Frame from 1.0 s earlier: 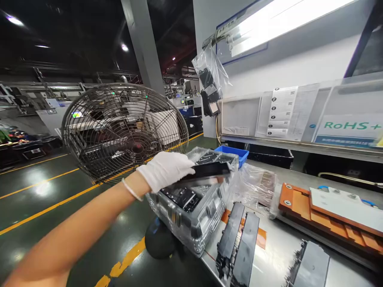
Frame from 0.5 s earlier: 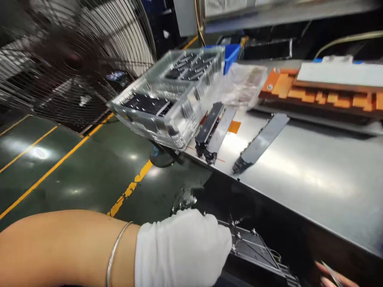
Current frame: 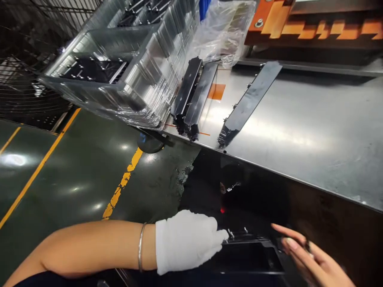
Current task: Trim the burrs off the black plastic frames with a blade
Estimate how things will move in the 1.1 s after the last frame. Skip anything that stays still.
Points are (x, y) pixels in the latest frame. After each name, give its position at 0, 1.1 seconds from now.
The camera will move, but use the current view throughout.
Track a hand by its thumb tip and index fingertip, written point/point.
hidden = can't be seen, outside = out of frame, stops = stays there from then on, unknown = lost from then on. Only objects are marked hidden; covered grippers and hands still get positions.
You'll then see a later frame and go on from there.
black plastic frame: (239, 257) (223, 247)
small trimming knife: (308, 246) (277, 227)
left hand: (218, 249)/(219, 240) (235, 225)/(225, 239)
right hand: (289, 236)/(274, 225) (265, 225)/(250, 215)

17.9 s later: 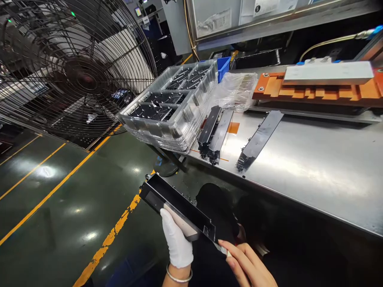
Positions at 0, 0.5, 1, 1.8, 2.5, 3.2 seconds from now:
black plastic frame: hidden (182, 222) (198, 214) (202, 222) (213, 238) (214, 240)
small trimming knife: hidden (236, 228) (225, 262) (229, 258) (227, 232) (231, 226)

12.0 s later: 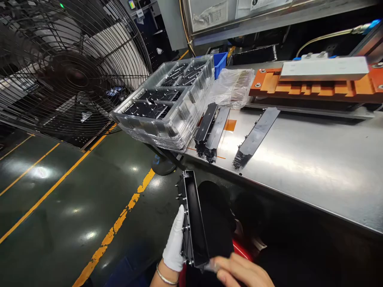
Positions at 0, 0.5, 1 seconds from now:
black plastic frame: (193, 219) (195, 223) (199, 227)

